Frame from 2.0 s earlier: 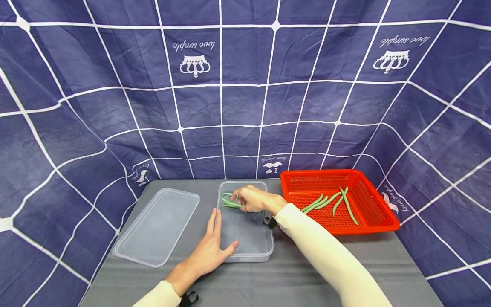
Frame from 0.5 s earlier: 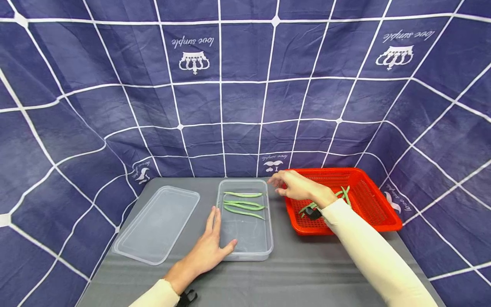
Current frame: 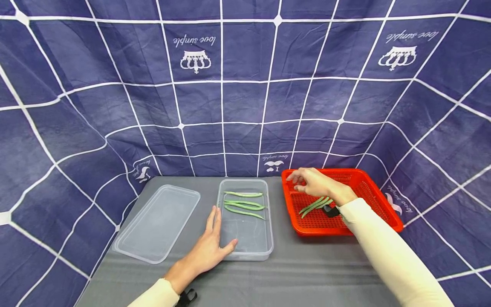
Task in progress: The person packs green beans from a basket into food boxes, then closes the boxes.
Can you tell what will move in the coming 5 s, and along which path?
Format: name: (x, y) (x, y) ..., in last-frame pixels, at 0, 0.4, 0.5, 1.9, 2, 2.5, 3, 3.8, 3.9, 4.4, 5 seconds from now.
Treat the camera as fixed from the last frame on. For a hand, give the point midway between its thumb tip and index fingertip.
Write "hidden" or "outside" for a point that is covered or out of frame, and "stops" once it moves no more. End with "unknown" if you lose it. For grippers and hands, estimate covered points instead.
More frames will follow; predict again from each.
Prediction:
green bean: (311, 205) (311, 205) (311, 205) (311, 207) (312, 206) (313, 205) (314, 198) (302, 190) (298, 188) (284, 187) (257, 186)
right hand: (291, 185) (303, 192) (305, 193) (315, 210) (316, 210) (315, 208) (314, 202) (304, 193) (300, 192) (284, 191) (260, 189)

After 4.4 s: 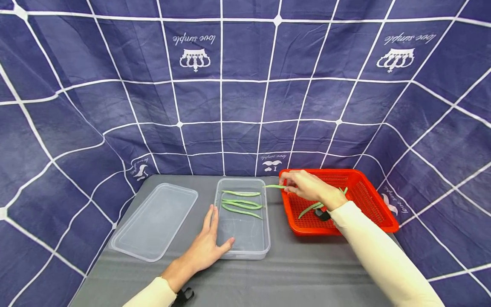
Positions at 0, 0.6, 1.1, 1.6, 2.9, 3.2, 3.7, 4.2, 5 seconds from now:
green bean: (282, 187) (255, 185) (246, 184) (238, 185) (239, 193) stops
right hand: (282, 190) (258, 188) (245, 188) (237, 187) (237, 191) (237, 190) (241, 187) (256, 184) (290, 186)

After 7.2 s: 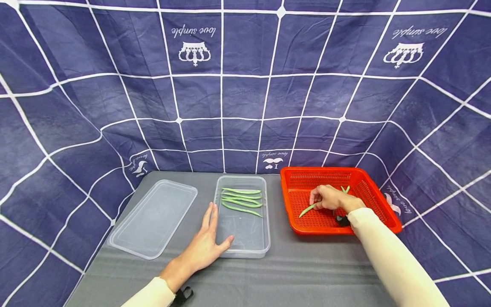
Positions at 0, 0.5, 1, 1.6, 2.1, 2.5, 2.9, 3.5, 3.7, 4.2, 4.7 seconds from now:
green bean: (313, 206) (312, 201) (309, 197) (305, 193) (295, 194) (284, 194) (274, 197) (258, 198) (252, 200) (243, 201) (238, 204)
right hand: (314, 210) (311, 205) (308, 200) (303, 196) (295, 197) (285, 198) (277, 201) (260, 202) (254, 203) (242, 205) (236, 207)

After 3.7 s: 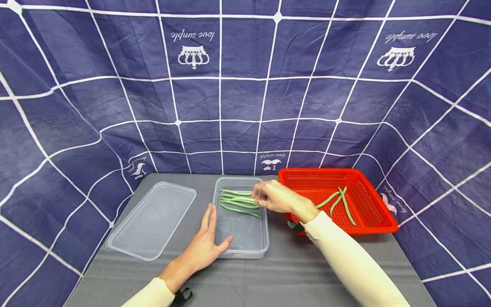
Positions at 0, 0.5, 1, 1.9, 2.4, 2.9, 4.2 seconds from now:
green bean: (251, 200) (242, 202) (237, 204) (240, 212) stops
right hand: (252, 203) (240, 206) (235, 208) (238, 209) (248, 203) (268, 193) (325, 203)

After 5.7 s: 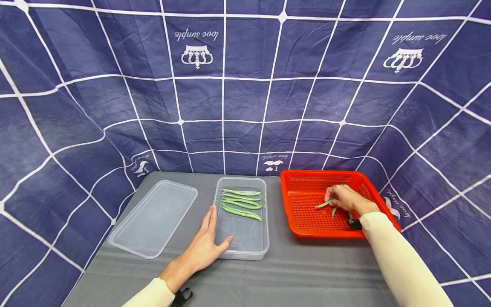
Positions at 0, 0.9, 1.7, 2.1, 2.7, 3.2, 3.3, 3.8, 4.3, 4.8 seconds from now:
green bean: (329, 202) (317, 197) (292, 198) (278, 201) (257, 205) (245, 206) (244, 205) (239, 206) (239, 208) (240, 224)
right hand: (329, 205) (316, 200) (292, 201) (275, 205) (254, 209) (240, 209) (239, 208) (233, 207) stops

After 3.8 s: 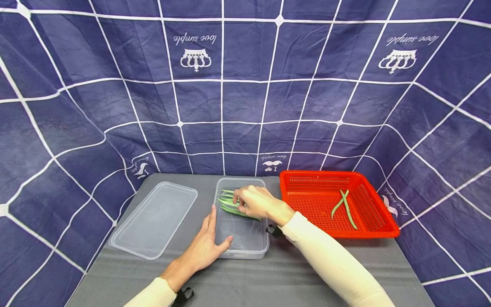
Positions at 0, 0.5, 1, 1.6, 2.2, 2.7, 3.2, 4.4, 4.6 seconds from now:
green bean: (239, 206) (238, 208) (239, 223) stops
right hand: (233, 207) (232, 209) (232, 211) (237, 208) (258, 200) (281, 195) (306, 194) (342, 206) (345, 209)

